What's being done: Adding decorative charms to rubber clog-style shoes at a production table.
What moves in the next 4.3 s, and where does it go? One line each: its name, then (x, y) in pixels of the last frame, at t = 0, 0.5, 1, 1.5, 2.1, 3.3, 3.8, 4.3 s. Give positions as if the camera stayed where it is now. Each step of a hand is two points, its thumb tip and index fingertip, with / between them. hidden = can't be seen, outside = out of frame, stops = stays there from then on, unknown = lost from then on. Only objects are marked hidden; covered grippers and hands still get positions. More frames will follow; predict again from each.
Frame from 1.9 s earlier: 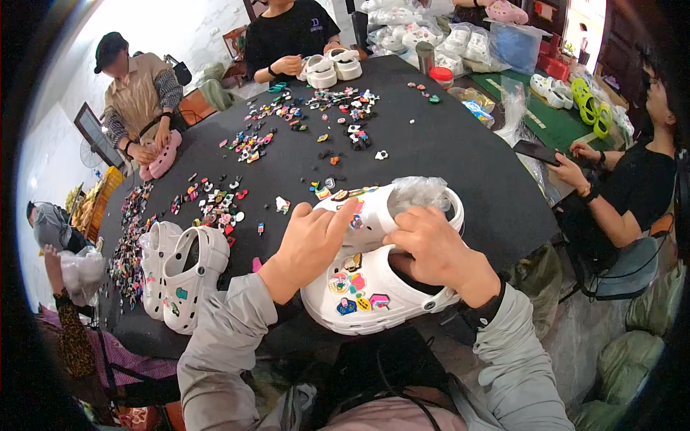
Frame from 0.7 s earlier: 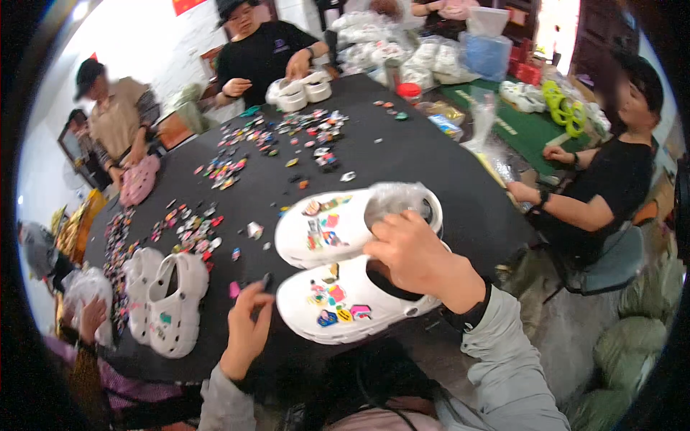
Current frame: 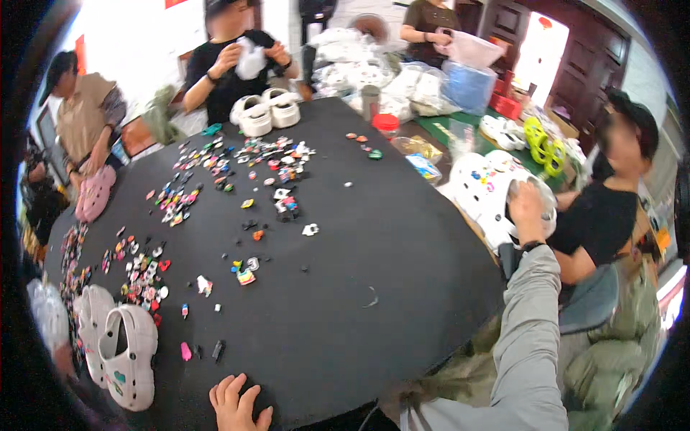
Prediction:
pair of white clogs with many colorful charms: (498, 197) (479, 204) (519, 206) stops
pair of white clogs with teal and cherry charms: (116, 347) (116, 347) (116, 347) (110, 340) (116, 328) (315, 343) stops
left hand: (267, 409)/(255, 386) (282, 403)/(264, 384) (116, 342)/(95, 328) (103, 329)/(91, 315) (90, 325)/(90, 318) (294, 408)/(235, 357) (301, 400)/(240, 353) (303, 399)/(243, 355)
right hand: (514, 191)/(517, 188) (496, 204)/(494, 189) (432, 281)/(430, 263) (336, 361)/(332, 352) (327, 363)/(327, 357) (347, 337)/(339, 301) (351, 330)/(354, 306) (367, 316)/(353, 303)

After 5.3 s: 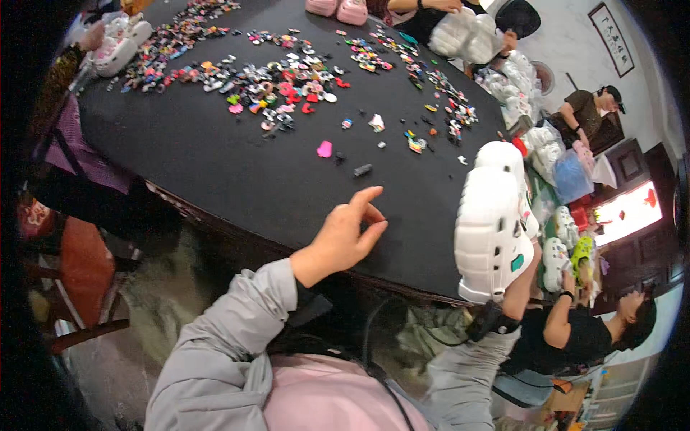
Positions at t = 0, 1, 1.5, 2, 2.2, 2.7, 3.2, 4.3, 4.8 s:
pair of white clogs with teal and cherry charms: (494, 221) (423, 231) (422, 232) (424, 232) (423, 235) (428, 236) stops
small lime green charm: hidden hidden (229, 98) (411, 161) (428, 180) (432, 173) (437, 174) (437, 182) (438, 180)
left hand: (380, 226)/(377, 188) (223, 87)/(224, 85) (230, 104)/(226, 93) (405, 157)/(409, 145) (426, 177)/(431, 168) (421, 172)/(436, 157) (425, 173)/(443, 160) (412, 173)/(450, 164) (412, 191)/(454, 180)
right hand: (520, 230)/(512, 219) (452, 247)/(463, 230) (445, 248)/(458, 233) (441, 245)/(457, 230) (438, 245)/(454, 231) (437, 242)/(451, 230) (438, 244)/(454, 231) (443, 244)/(454, 232) (444, 248)/(456, 232)

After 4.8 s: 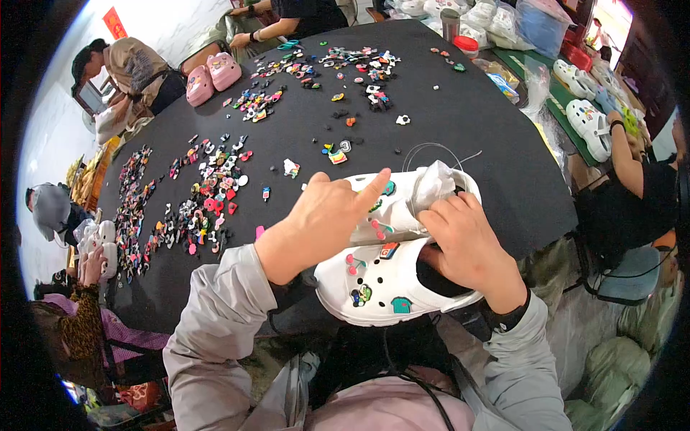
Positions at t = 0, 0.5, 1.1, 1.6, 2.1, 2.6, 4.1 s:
small yellow and brown charm: hidden hidden hidden (213, 222) (208, 219) (211, 238) (387, 270)
left hand: (347, 217)/(380, 172) (343, 205)/(355, 172) (200, 221)/(199, 213) (206, 222)/(207, 216) (205, 225)/(205, 216) (210, 245)/(206, 239) (378, 276)/(379, 265)
right hand: (422, 247)/(423, 224) (433, 244)/(433, 216) (437, 238)/(433, 210) (440, 236)/(432, 206) (440, 239)/(433, 208) (425, 240)/(428, 214) (421, 243)/(425, 218)

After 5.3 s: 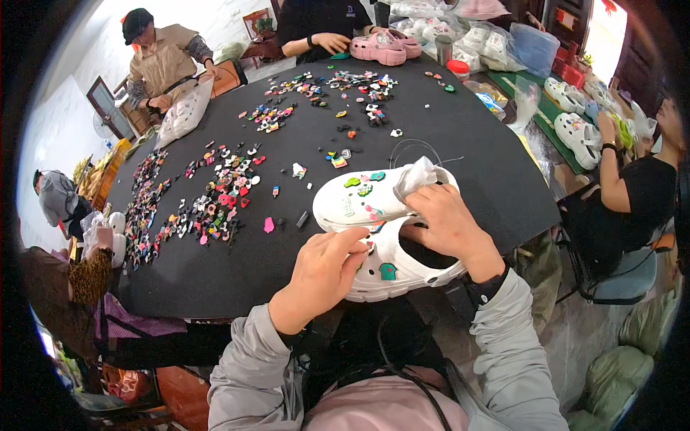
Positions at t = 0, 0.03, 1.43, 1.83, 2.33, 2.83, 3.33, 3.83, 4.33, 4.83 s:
pair of white clogs with teal and cherry charms: (388, 230) (388, 230) (391, 231) (511, 149) (558, 164) (530, 142) (530, 142) hidden hidden hidden
small yellow and brown charm: (368, 247) (368, 247) (380, 254) hidden hidden hidden hidden hidden hidden hidden
green woven sack: hidden hidden hidden hidden hidden hidden (247, 392) (247, 392) (256, 392) (284, 395)
left hand: (363, 257)/(364, 235) (363, 257)/(365, 236) (320, 279)/(310, 271) (325, 288)/(320, 285) (325, 288)/(320, 289) (327, 291)/(322, 291) (285, 297)/(279, 300) (255, 396)/(258, 400) (286, 372)/(264, 371) (317, 378)/(303, 376)
right hand: (403, 230)/(411, 210) (403, 230)/(411, 211) (417, 230)/(419, 211) (541, 165)/(545, 154) (570, 169)/(572, 166) (541, 181)/(546, 165) (453, 240)/(450, 228) (417, 257)/(408, 245) (345, 297)/(334, 276) (343, 296)/(332, 275)

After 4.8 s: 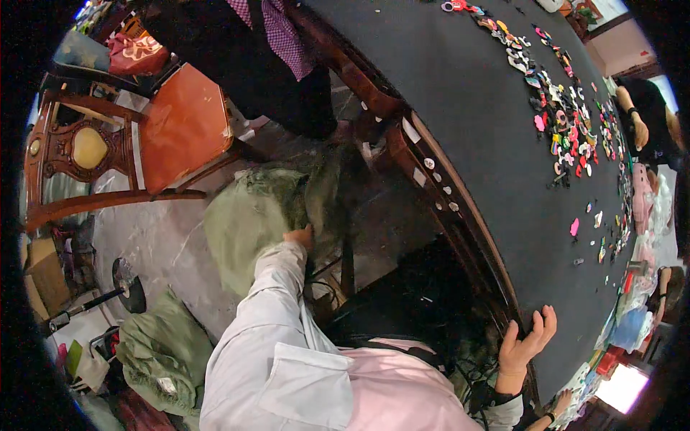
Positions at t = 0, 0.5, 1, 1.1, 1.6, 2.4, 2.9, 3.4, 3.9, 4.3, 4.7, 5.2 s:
green woven sack: (267, 221) (351, 268) (351, 268) (351, 268) (351, 268) (351, 268) (351, 268) (351, 268) (351, 268) (351, 268) (262, 215) (264, 224)
left hand: (308, 240)/(299, 220) (419, 308)/(428, 306) (488, 401)/(511, 405) (484, 405)/(513, 411) (476, 415)/(501, 419) (511, 418)/(499, 424) (509, 411)/(502, 418) (492, 425)/(495, 422) (488, 418)/(498, 412) (433, 287)/(410, 297) (310, 234)/(308, 226) (282, 271)/(271, 254)
right hand: (514, 320)/(536, 309) (502, 337)/(526, 322) (505, 417)/(520, 404) (506, 421)/(516, 410) outside/(511, 423) (496, 423)/(524, 405) (498, 411)/(512, 401) (509, 424)/(513, 403) (506, 410)/(516, 391) (510, 382)/(526, 362) (509, 332)/(537, 306) (517, 313)/(538, 296)

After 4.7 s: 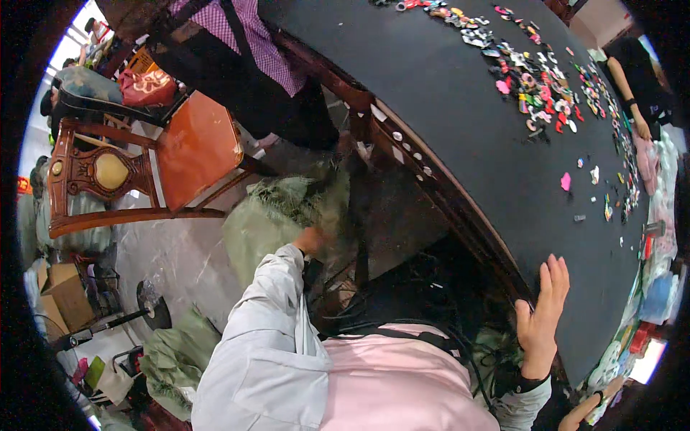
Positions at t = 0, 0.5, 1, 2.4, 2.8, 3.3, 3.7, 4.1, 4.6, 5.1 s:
green woven sack: (280, 221) (284, 232) (280, 230) (282, 237) (217, 281) hidden hidden hidden hidden hidden
translucent white plastic bag: hidden hidden hidden hidden (256, 222) (515, 259) (576, 283) (587, 279) (589, 276) (590, 287)
left hand: (327, 237)/(325, 230) (303, 276)/(293, 261) (317, 256)/(311, 236) (326, 233)/(321, 230) (247, 219)/(245, 204) (591, 136)/(597, 75) (604, 333)/(605, 319) (548, 179)/(535, 178) (571, 154)/(573, 148) (551, 158)/(558, 155)
right hand: (518, 298)/(542, 267) (525, 281)/(543, 258) (524, 278)/(543, 256) (518, 269)/(539, 251) (507, 281)/(529, 261) (544, 301)/(592, 281) (543, 265)/(562, 256) (600, 298)/(609, 293) (577, 317)/(581, 317) (570, 319)/(575, 324)

